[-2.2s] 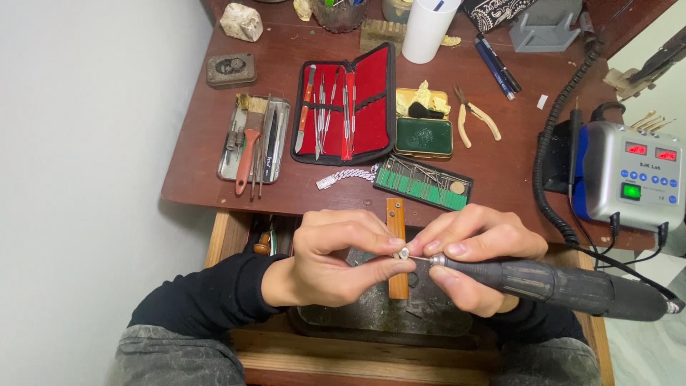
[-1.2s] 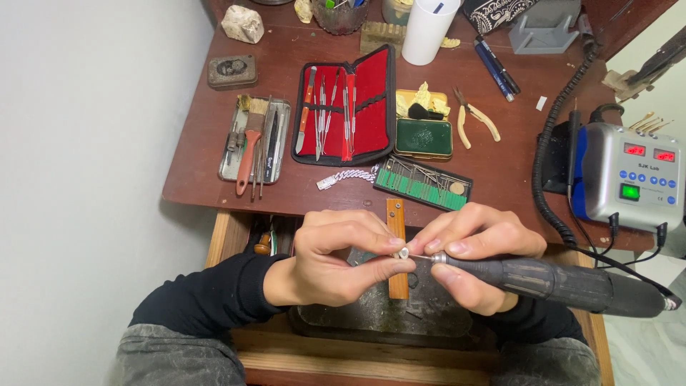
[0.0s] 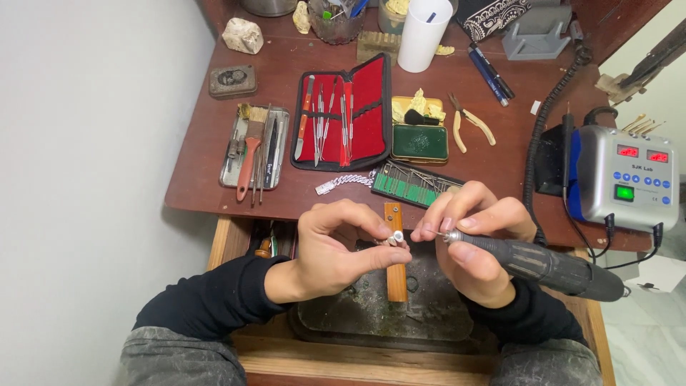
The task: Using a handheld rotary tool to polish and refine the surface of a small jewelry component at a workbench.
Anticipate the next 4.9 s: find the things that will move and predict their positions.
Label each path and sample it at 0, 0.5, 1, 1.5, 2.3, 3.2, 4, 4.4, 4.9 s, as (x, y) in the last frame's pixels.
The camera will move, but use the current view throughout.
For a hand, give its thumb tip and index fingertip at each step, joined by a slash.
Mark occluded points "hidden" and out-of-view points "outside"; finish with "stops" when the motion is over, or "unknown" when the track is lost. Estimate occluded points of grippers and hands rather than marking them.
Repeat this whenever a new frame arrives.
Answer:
black rotary tool handpiece: (533, 263) (528, 270) (534, 271) (533, 272) (538, 283) (546, 264) stops
small silver teeth-shaped jewelry piece: (396, 238) (394, 228) (392, 235) (391, 235) (395, 234) (400, 250) stops
left hand: (404, 260)/(384, 235) (398, 243)/(387, 231) (401, 252)/(385, 232) (400, 253)/(381, 235) (405, 250)/(391, 230) (396, 259)/(395, 243) stops
right hand: (456, 243)/(466, 229) (442, 243)/(458, 229) (445, 245)/(462, 232) (444, 248)/(462, 234) (443, 258)/(462, 240) (438, 266)/(454, 248) (435, 266)/(449, 247) stops

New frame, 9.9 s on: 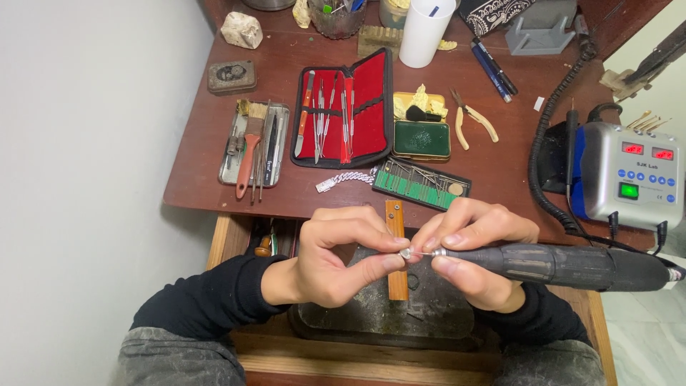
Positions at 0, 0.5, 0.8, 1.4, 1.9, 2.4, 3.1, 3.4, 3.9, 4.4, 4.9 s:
black rotary tool handpiece: (555, 265) (553, 264) (554, 265) (551, 260) (550, 260) (547, 258) (561, 208) (547, 203) (538, 220) stops
small silver teeth-shaped jewelry piece: (406, 253) (406, 253) (406, 253) (405, 251) (400, 242) (398, 238) (436, 136) (428, 153) (431, 180) (434, 190) (435, 196)
left hand: (402, 261)/(400, 248) (402, 261)/(400, 248) (402, 261)/(400, 248) (402, 256)/(402, 243) (402, 256)/(387, 237) (403, 252)/(386, 237) (440, 143)/(429, 126) (436, 160)/(420, 138) (440, 190)/(416, 179) (444, 197)/(422, 193) (447, 202)/(427, 197)
right hand: (437, 261)/(451, 248) (437, 260)/(451, 248) (437, 262)/(452, 249) (447, 257)/(459, 240) (454, 242)/(467, 229) (445, 238)/(460, 229) (500, 145)/(506, 142) (479, 143)/(486, 140) (481, 170)/(486, 165) (478, 177)/(486, 171) (475, 179)/(484, 172)

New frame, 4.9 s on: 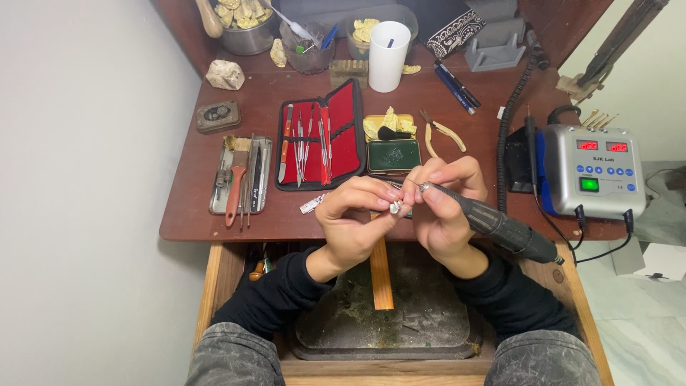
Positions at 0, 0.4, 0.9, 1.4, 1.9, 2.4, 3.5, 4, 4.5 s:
black rotary tool handpiece: (491, 222) (490, 220) (487, 203) (456, 204) (444, 212) (440, 216) (438, 217) stops
small silver teeth-shaped jewelry piece: (396, 207) (390, 200) (379, 168) (376, 169) (374, 167) (372, 167) (375, 175) stops
left hand: (407, 212)/(388, 209) (404, 203)/(386, 198) (385, 175)/(364, 160) (380, 175)/(360, 161) (375, 174)/(357, 165) (375, 175)/(357, 161) (381, 180)/(370, 173) (384, 182)/(372, 172) (374, 179)/(365, 172)
right hand: (428, 188)/(436, 182) (428, 185)/(437, 179) (439, 141)/(437, 138) (384, 176)/(405, 163) (381, 173)/(400, 171) (379, 174)/(399, 176) (380, 175)/(396, 176) (375, 179)/(391, 179) (375, 178)/(391, 177)

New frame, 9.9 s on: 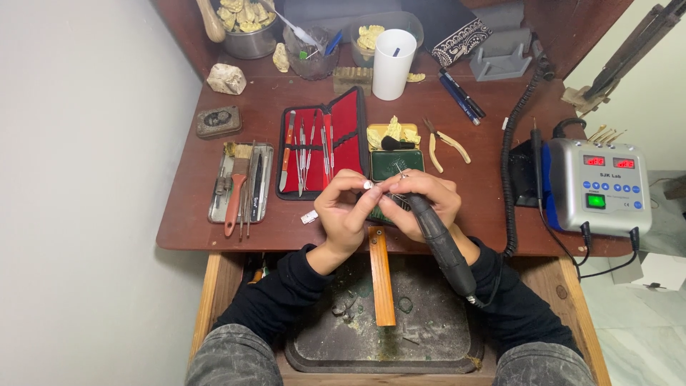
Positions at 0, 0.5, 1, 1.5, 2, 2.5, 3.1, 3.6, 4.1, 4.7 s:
black rotary tool handpiece: (439, 237) (443, 237) (441, 237) (440, 237) (442, 236) (438, 234) (437, 234) (439, 234) (441, 235) (508, 248)
small silver teeth-shaped jewelry piece: (370, 186) (372, 184) (374, 184) (375, 185) (375, 186) (373, 185) (372, 189) (375, 189) (373, 183) (378, 217)
left hand: (378, 188)/(367, 186) (378, 187)/(369, 185) (377, 186)/(370, 180) (376, 186)/(371, 177) (375, 186)/(367, 184) (381, 188)/(368, 184) (385, 190)/(370, 187) (387, 192)/(370, 189) (379, 186)/(367, 176) (394, 226)/(381, 213)
right hand: (378, 196)/(389, 193) (379, 195)/(394, 191) (381, 194)/(397, 192) (381, 192)/(398, 192) (382, 192)/(398, 191) (379, 190)/(393, 189) (379, 188)/(389, 190) (378, 190)/(386, 192) (380, 192)/(394, 189) (415, 241)/(420, 213)

